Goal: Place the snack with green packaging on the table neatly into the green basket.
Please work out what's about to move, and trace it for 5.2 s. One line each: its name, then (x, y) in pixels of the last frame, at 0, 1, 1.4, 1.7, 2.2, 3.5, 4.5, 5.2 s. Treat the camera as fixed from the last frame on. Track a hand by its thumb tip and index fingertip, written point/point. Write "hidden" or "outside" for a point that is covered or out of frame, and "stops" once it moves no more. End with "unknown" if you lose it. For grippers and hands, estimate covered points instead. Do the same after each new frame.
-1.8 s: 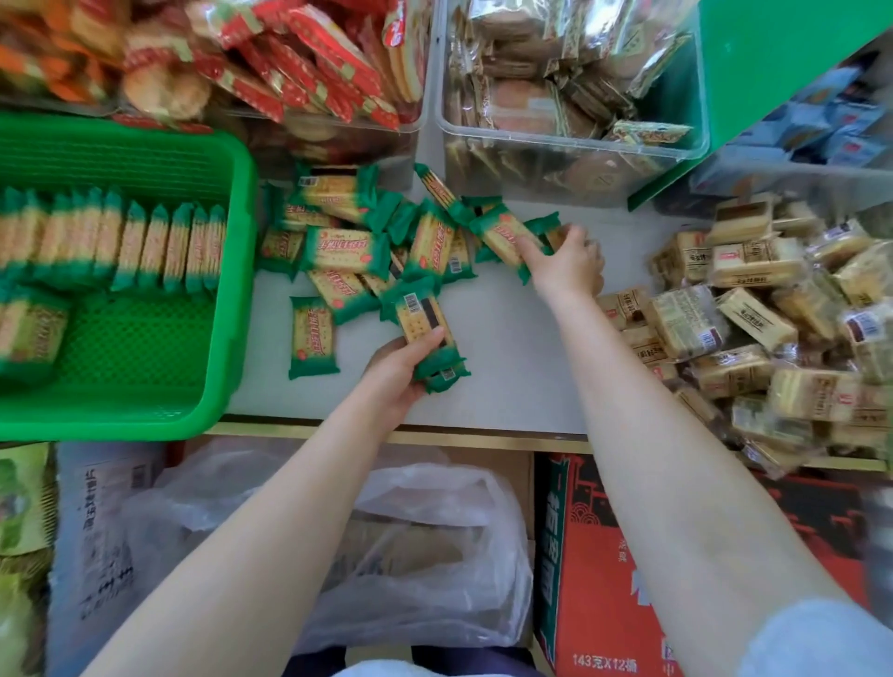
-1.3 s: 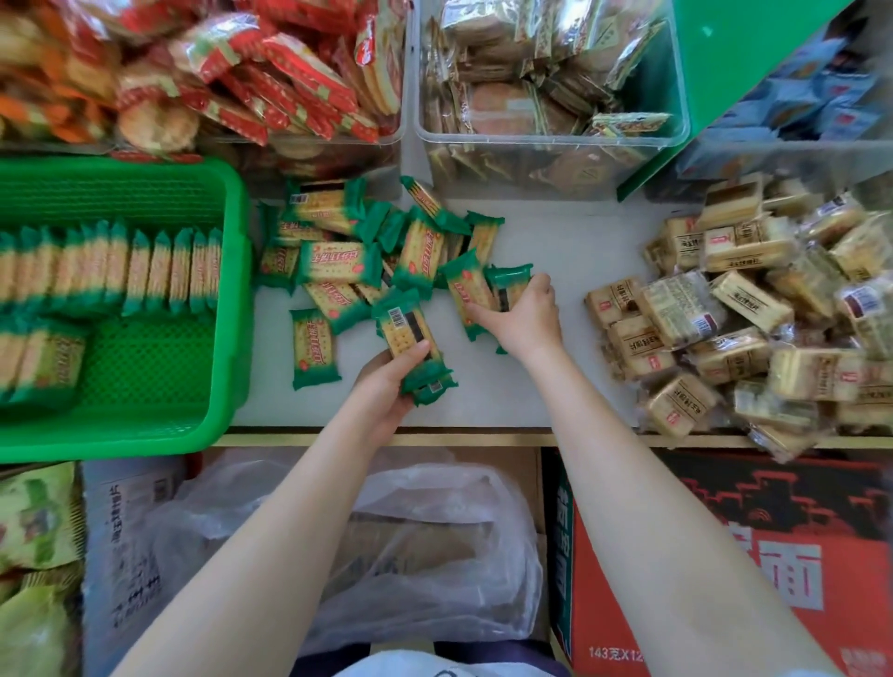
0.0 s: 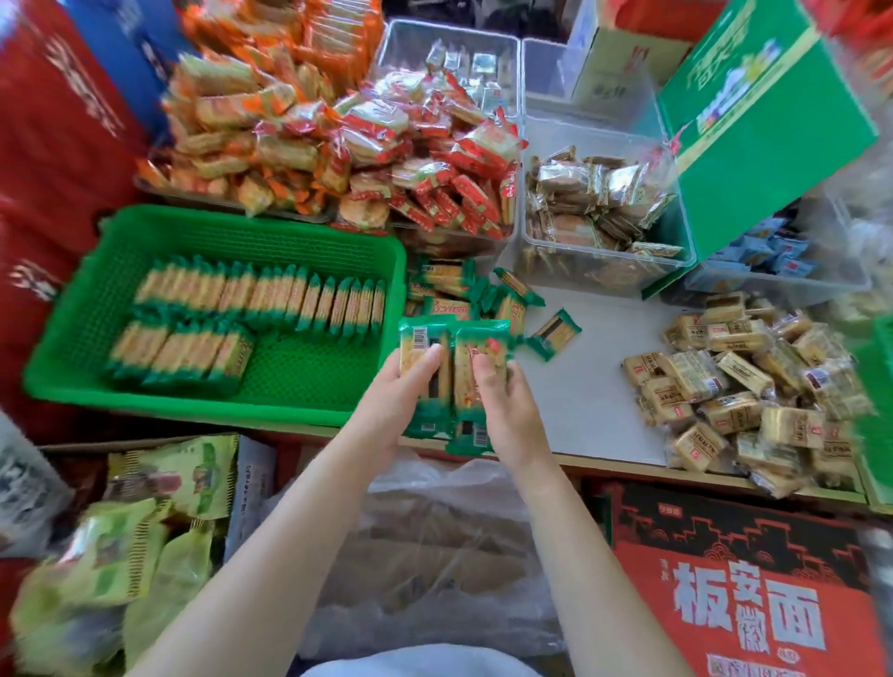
green-ended cracker packet: (426, 380) (110, 397) (108, 399) (108, 396) (274, 349) (300, 359) stops
green-ended cracker packet: (424, 366) (102, 386) (101, 387) (103, 384) (269, 343) hidden hidden hidden
green-ended cracker packet: (479, 377) (247, 352) (252, 357) (256, 357) hidden hidden hidden hidden
green-ended cracker packet: hidden hidden hidden hidden hidden (417, 370) (521, 386) (427, 412)
green-ended cracker packet: (446, 309) (446, 309) (446, 309) (446, 309) (446, 309) (446, 309) (446, 309) (452, 329)
left hand: (439, 348)/(444, 350) (104, 376)/(114, 380) (104, 375)/(114, 376) (96, 366)/(115, 372) (203, 332)/(217, 332) (382, 402)/(362, 401) (497, 383)/(503, 398) (438, 401)/(437, 400)
right hand: (477, 358)/(471, 363) (217, 336)/(302, 319) (225, 334)/(306, 332) (229, 329)/(290, 340) (266, 334)/(299, 343) (422, 371)/(438, 384) (525, 399)/(538, 394) (460, 342)/(459, 314)

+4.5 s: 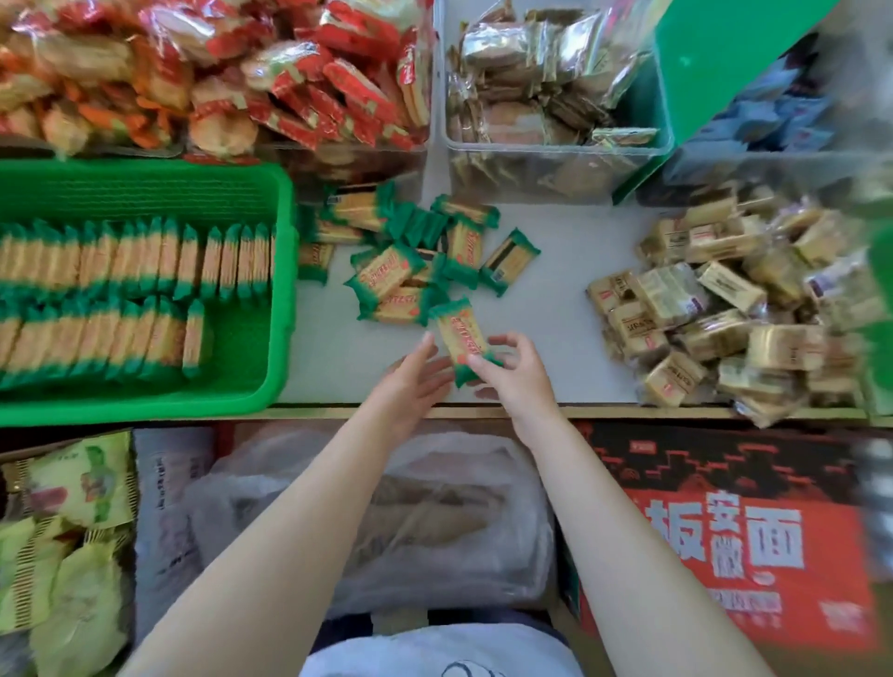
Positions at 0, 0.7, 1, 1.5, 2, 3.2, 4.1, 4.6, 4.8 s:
green-ended cracker packet: (462, 339) (360, 381) (362, 381) (362, 379) (348, 369) (197, 354) (213, 333) (180, 342) (180, 342)
green-ended cracker packet: (400, 303) (400, 303) (400, 303) (400, 303) (370, 344) (183, 343) (234, 326) (220, 337) (220, 337)
left hand: (434, 339)/(447, 354) (371, 366)/(372, 365) (373, 363)/(373, 365) (369, 361)/(371, 366) (350, 357)/(359, 354) (174, 325)/(229, 348) (118, 416)/(135, 396) (188, 380)/(195, 365) (349, 356)/(350, 340)
right hand: (468, 355)/(485, 346) (391, 292)/(389, 257) (400, 315)/(418, 254) (390, 326)/(416, 299) (369, 363)/(382, 352) (148, 367)/(203, 330) (187, 342)/(265, 307) (213, 324)/(227, 320) (402, 301)/(399, 308)

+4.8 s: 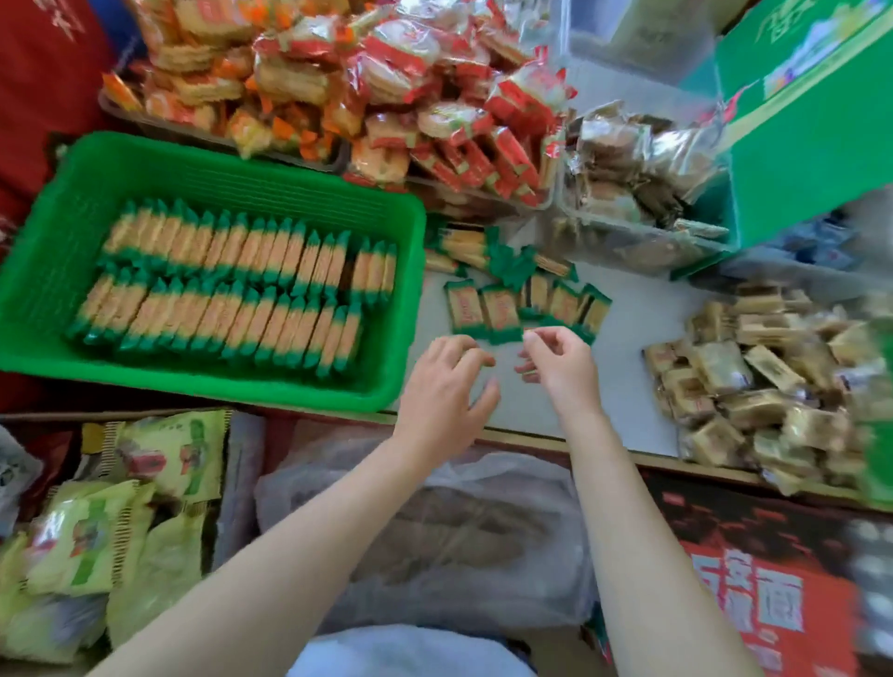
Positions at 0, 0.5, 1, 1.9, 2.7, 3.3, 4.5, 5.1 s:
green-ended cracker packet: (593, 313) (602, 311) (605, 320) (567, 364) (442, 337) (375, 335) (386, 338) (386, 338)
green-ended cracker packet: (501, 313) (501, 313) (501, 313) (501, 313) (501, 313) (501, 313) (501, 313) (507, 336)
green-ended cracker packet: (562, 304) (562, 304) (562, 304) (548, 367) (432, 332) (359, 337) (367, 339) (367, 339)
left hand: (491, 376)/(482, 362) (478, 379)/(454, 345) (482, 377)/(454, 344) (476, 378)/(449, 344) (366, 348)/(367, 344) (287, 346)/(295, 354) (411, 360)/(379, 384) (420, 363)/(382, 383)
right hand: (528, 337)/(524, 342) (587, 320)/(607, 329) (605, 313)/(600, 327) (538, 364)/(570, 357) (429, 321)/(443, 320) (358, 329)/(387, 321) (489, 333)/(477, 343) (495, 339)/(512, 336)

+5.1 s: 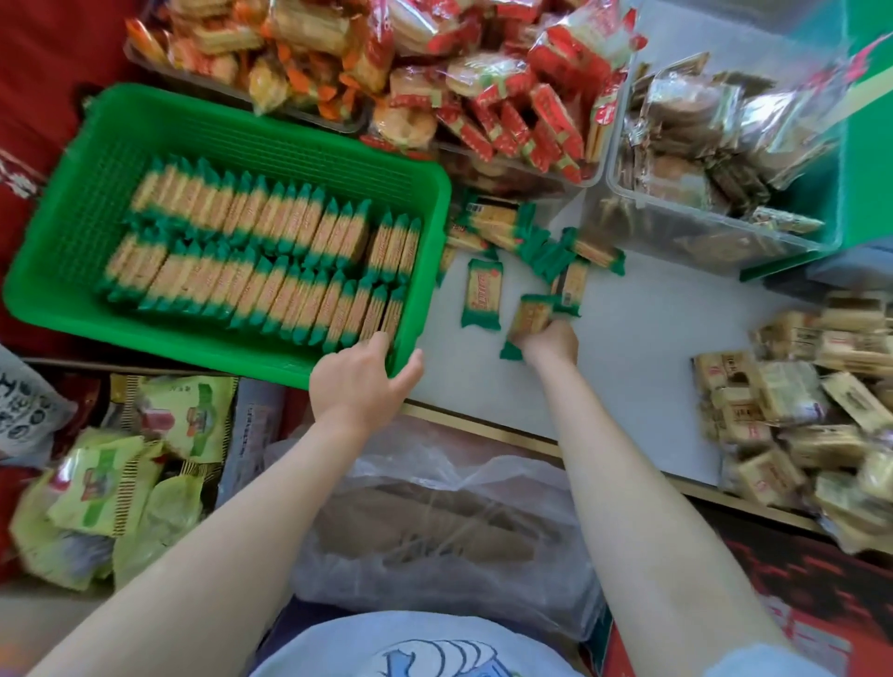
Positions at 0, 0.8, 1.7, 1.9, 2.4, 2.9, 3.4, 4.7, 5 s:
green-ended cracker packet: (483, 293) (465, 298) (525, 371) (509, 347) (502, 330) (504, 333) (504, 334) (481, 338) (516, 329)
green-ended cracker packet: (527, 324) (465, 314) (536, 382) (518, 358) (513, 340) hidden hidden hidden hidden
green-ended cracker packet: (571, 286) (571, 286) (571, 286) (571, 286) (575, 282) (529, 333) (529, 332) hidden hidden
green-ended cracker packet: (594, 251) (594, 251) (594, 251) (594, 251) (594, 251) (594, 251) (600, 295) hidden hidden
bunch of green-ended cracker packets: (497, 222) (497, 222) (497, 222) (497, 222) (497, 222) (497, 222) (497, 222) (572, 298) (572, 328)
left hand: (415, 350)/(376, 367) (397, 316)/(371, 307) (535, 355)/(533, 363) (534, 335)/(519, 338) (519, 306)/(512, 319) (516, 303)/(518, 317) (518, 303)/(519, 316) (503, 311)/(488, 319) (529, 316)/(505, 314)
right hand: (513, 327)/(534, 324) (442, 309)/(487, 307) (545, 372)/(530, 367) (561, 350)/(545, 344) (549, 299)/(589, 288) (565, 297)/(571, 294) (581, 306)/(602, 308) (564, 290)/(572, 293) (559, 322)/(610, 315)

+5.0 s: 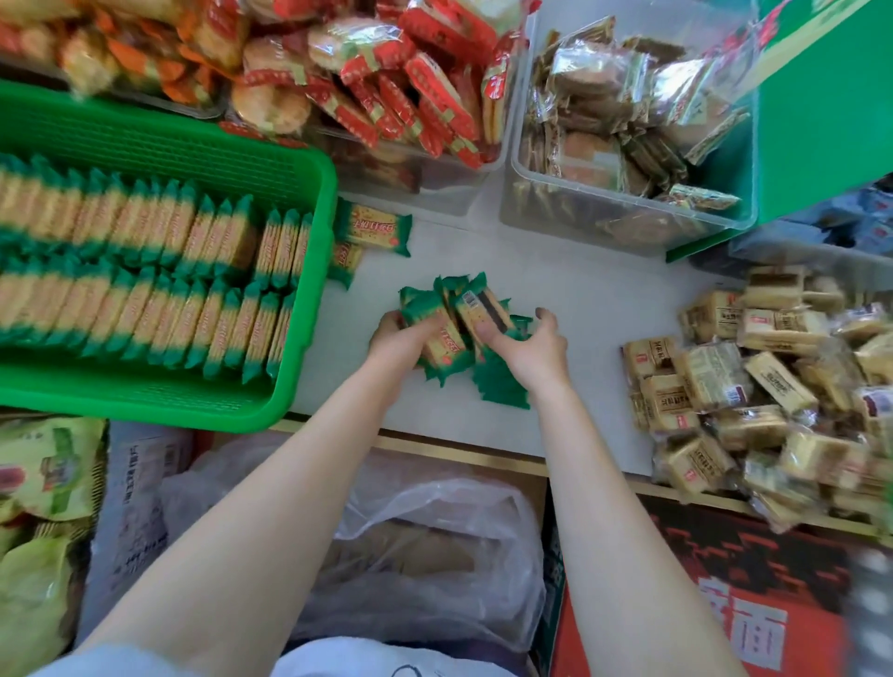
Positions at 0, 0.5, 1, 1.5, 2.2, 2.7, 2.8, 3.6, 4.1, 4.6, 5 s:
green-ended cracker packet: (433, 332) (420, 348) (430, 374) (136, 312) outside outside outside (40, 210) (29, 174) hidden hidden
bunch of green-ended cracker packets: (491, 328) (537, 364) (527, 372) (324, 366) outside outside outside outside stops
green-ended cracker packet: (455, 304) (455, 304) (455, 304) (455, 304) (455, 304) (455, 304) (455, 304) (455, 304) (455, 304) (455, 304) (466, 321)
left hand: (443, 318)/(421, 316) (445, 358)/(404, 345) (456, 384)/(417, 367) (72, 286)/(185, 252) outside outside outside outside outside (227, 366)/(227, 342) (308, 342)/(289, 330)
right hand: (475, 323)/(534, 309) (518, 381)/(565, 351) (508, 385)/(568, 382) (305, 391)/(324, 382) outside outside/(18, 180) outside outside/(105, 216) outside/(93, 179) (315, 266)/(308, 267) (452, 317)/(497, 323)

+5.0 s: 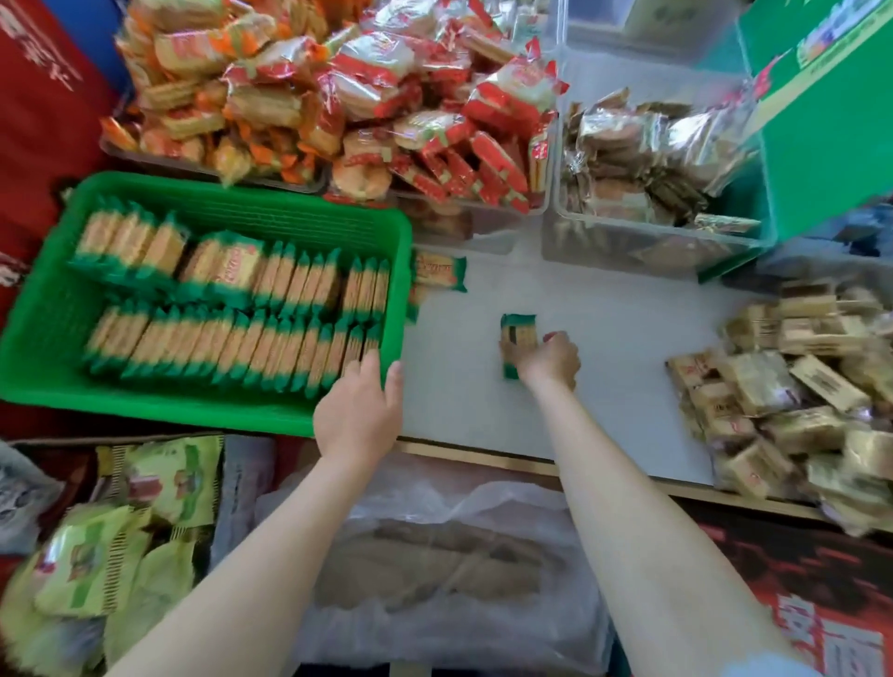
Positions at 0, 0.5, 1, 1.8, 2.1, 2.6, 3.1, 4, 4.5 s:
green-ended cracker packet: (518, 343) (446, 273) (517, 353) (535, 392) (535, 392) (535, 392) (542, 351) (412, 367) (149, 332)
green-ended cracker packet: (438, 269) (429, 267) (510, 319) (528, 334) (528, 334) (528, 334) (528, 334) (408, 367) (128, 340)
green-ended cracker packet: (414, 299) (414, 299) (414, 299) (416, 286) (434, 296) (492, 340) (463, 405) (391, 382) (134, 349)
left hand: (394, 362)/(373, 356) (397, 360)/(371, 356) (391, 362)/(366, 359) (471, 318)/(438, 291) (484, 318)/(461, 285) (493, 318)/(468, 303) (465, 378)/(464, 384) (408, 340)/(427, 343) (73, 402)/(14, 365)
right hand: (506, 341)/(545, 345) (424, 286)/(445, 254) (493, 356)/(521, 347) (574, 360)/(592, 329) (571, 360)/(589, 329) (572, 357)/(587, 327) (523, 362)/(557, 344) (409, 374)/(405, 355) (91, 326)/(182, 334)

